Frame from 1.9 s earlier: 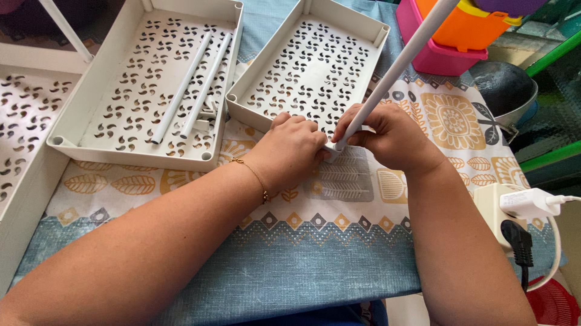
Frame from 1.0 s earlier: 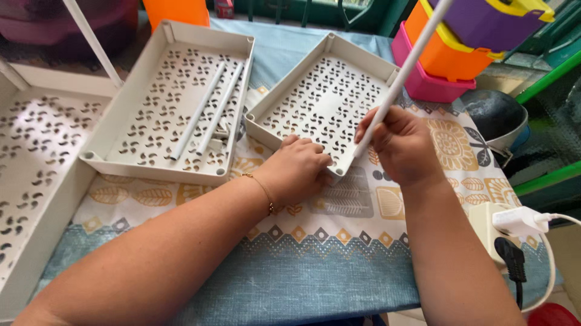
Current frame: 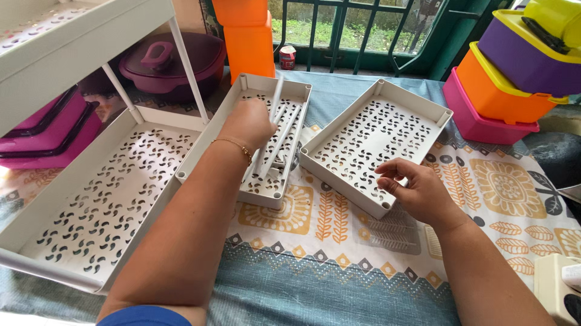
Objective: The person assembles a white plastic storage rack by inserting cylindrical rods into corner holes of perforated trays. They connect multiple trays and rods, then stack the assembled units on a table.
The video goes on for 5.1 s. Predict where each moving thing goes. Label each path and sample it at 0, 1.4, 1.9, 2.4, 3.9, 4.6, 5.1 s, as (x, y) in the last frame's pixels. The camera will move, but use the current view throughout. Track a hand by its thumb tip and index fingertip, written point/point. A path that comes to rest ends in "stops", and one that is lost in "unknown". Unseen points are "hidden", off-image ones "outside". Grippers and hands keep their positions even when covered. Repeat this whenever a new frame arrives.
empty white perforated tray: (377, 145) (377, 145) (396, 148) (405, 152) (371, 197) (323, 200) (344, 209)
white perforated tray with loose rods: (254, 145) (256, 128) (286, 120) (337, 121) (354, 147) (364, 145) (382, 147)
left hand: (273, 127)/(264, 124) (295, 164)/(286, 161) (319, 172)/(308, 169) (342, 185)/(334, 183) (288, 102)/(273, 106) (302, 125)/(283, 150) (304, 150)/(298, 159)
right hand: (378, 183)/(376, 174) (408, 185)/(422, 163) (413, 186)/(426, 164) (373, 192)/(381, 187) (359, 266)/(342, 246) (367, 248)/(351, 242) (392, 251)/(376, 242)

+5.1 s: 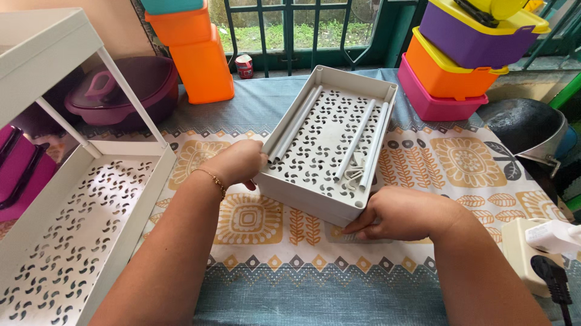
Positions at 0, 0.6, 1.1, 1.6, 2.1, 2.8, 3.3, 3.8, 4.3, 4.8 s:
empty white perforated tray: (309, 206) (323, 180) (360, 163) (370, 159) (377, 164) stops
white perforated tray with loose rods: (330, 140) (326, 119) (358, 104) (365, 99) (386, 110) stops
white rack base with four rods: (80, 231) (80, 231) (80, 231) (80, 231) (27, 260) (89, 258) (222, 232) (239, 225) (231, 219) (215, 194)
white perforated rack tray: (36, 59) (36, 59) (36, 59) (36, 59) outside hidden (92, 152) (159, 122) (157, 99) (164, 83)
left hand: (266, 153)/(263, 162) (284, 132)/(279, 158) (316, 154)/(315, 135) (317, 156)/(310, 137) (161, 148)/(151, 142) (192, 200)/(189, 200) (287, 252)/(286, 246) (283, 261)/(286, 262) (331, 272)/(322, 250) (309, 230)/(311, 229)
right hand: (360, 239)/(346, 232) (369, 197)/(362, 191) (390, 167)/(394, 165) (392, 151)/(401, 153) (386, 157)/(400, 147) (372, 161)/(379, 158) (377, 160)/(383, 160) (373, 161)/(376, 160) (344, 180)/(344, 172) (337, 194)/(327, 182)

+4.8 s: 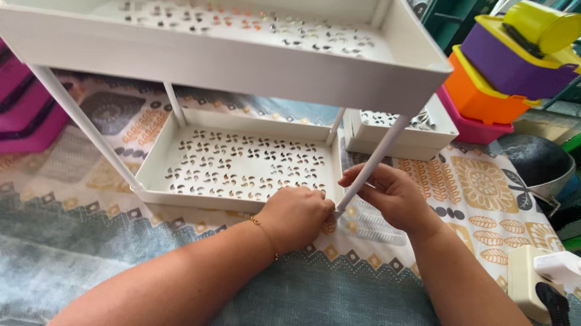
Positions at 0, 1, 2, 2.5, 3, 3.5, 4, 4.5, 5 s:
white rack base with four rods: (247, 165) (260, 175) hidden hidden hidden hidden hidden hidden hidden
white perforated rack tray: (236, 41) (227, 11) hidden outside outside outside outside outside outside
left hand: (323, 218)/(324, 217) (348, 231)/(333, 220) unknown
right hand: (356, 187)/(348, 174) (391, 176)/(359, 181) (578, 94)/outside (569, 28)/outside (352, 13)/outside (335, 21)/(369, 14) (339, 32)/(376, 19) (342, 50)/(385, 32) (357, 51)/(395, 37)

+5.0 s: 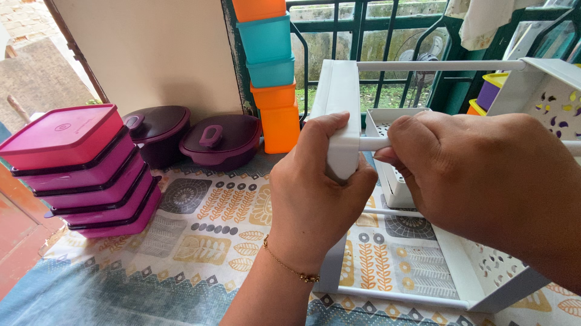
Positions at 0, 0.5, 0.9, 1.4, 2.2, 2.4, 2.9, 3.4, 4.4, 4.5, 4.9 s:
white rack base with four rods: (513, 190) (561, 190) (556, 218) outside (498, 209) (467, 231) (377, 245) (366, 212) (331, 217) (330, 217) (337, 186)
white perforated rack tray: (338, 131) (342, 129) (332, 119) (295, 134) (216, 176) (220, 209) (217, 229) (229, 213) (219, 214) (218, 215) (218, 196)
left hand: (363, 156)/(341, 115) (380, 169)/(356, 124) (359, 162)/(333, 123) (308, 217)/(276, 186) outside (202, 304)/(138, 173) (189, 216)/(200, 206) (226, 217)/(236, 237) (206, 221)/(219, 240) (206, 221)/(221, 239) (201, 233)/(215, 251)
right hand: (392, 162)/(419, 152) (398, 179)/(417, 162) (482, 212)/(487, 177) (526, 75)/(549, 20) (522, 39)/(562, 43) (428, 102)/(478, 104) (339, 215)/(367, 214) (302, 257)/(316, 251) (237, 270)/(254, 262) (238, 270)/(254, 262) (292, 245)/(301, 211)

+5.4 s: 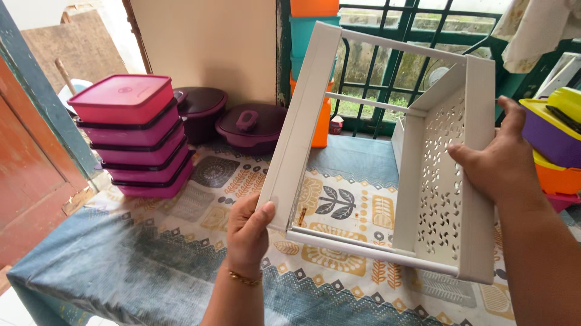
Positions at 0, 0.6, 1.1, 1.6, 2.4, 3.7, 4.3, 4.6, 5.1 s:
white rack base with four rods: (445, 172) (474, 155) (466, 168) (484, 167) (457, 162) (448, 183) (470, 183) (445, 164) (433, 194)
white perforated rack tray: (298, 131) (286, 150) (287, 146) (290, 110) (290, 117) (281, 125) (273, 131) (259, 135) (259, 190)
left hand: (268, 205)/(283, 208) (292, 205)/(293, 187) (307, 199)/(273, 169) (322, 120)/(257, 56) (315, 133)/(285, 95) (308, 147)/(278, 106) (296, 165)/(262, 138) (280, 194)/(255, 183) (256, 262)/(242, 203)
right hand: (451, 149)/(508, 100) (457, 179)/(527, 137) (441, 211)/(511, 186) (372, 135)/(386, 96) (318, 125)/(344, 124) (364, 148)/(396, 166) (425, 89)/(415, 72) (444, 107)/(475, 47) (463, 185)/(499, 131)

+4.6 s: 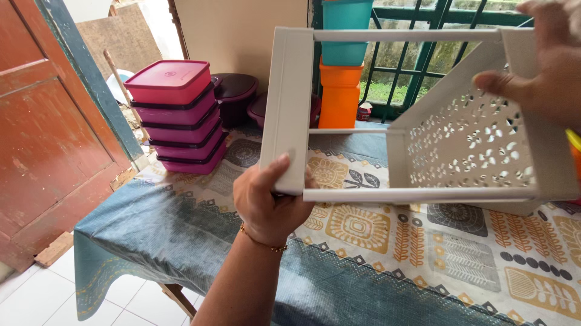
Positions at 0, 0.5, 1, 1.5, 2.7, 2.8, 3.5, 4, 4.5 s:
white rack base with four rods: (477, 140) (462, 169) (413, 181) (406, 182) (379, 168) (379, 167) (413, 168) (413, 194) (420, 239)
white perforated rack tray: (286, 113) (286, 165) (287, 164) (283, 170) (272, 172) (271, 172) (250, 188) (238, 169) (244, 199)
left hand: (307, 168)/(284, 155) (283, 232)/(270, 176) (311, 212)/(285, 175) (309, 213)/(289, 191) (311, 228)/(280, 205) (311, 231)/(280, 209) (233, 231)/(202, 214) (257, 240)/(249, 213) (273, 254)/(275, 236)
right hand: (478, 84)/(517, 16) (495, 163)/(538, 104) (442, 222)/(463, 196) (336, 224)/(341, 204) (316, 237)/(320, 228) (315, 236)/(324, 231) (367, 251)/(377, 244) (414, 194)/(424, 207) (543, 184)/(516, 208)

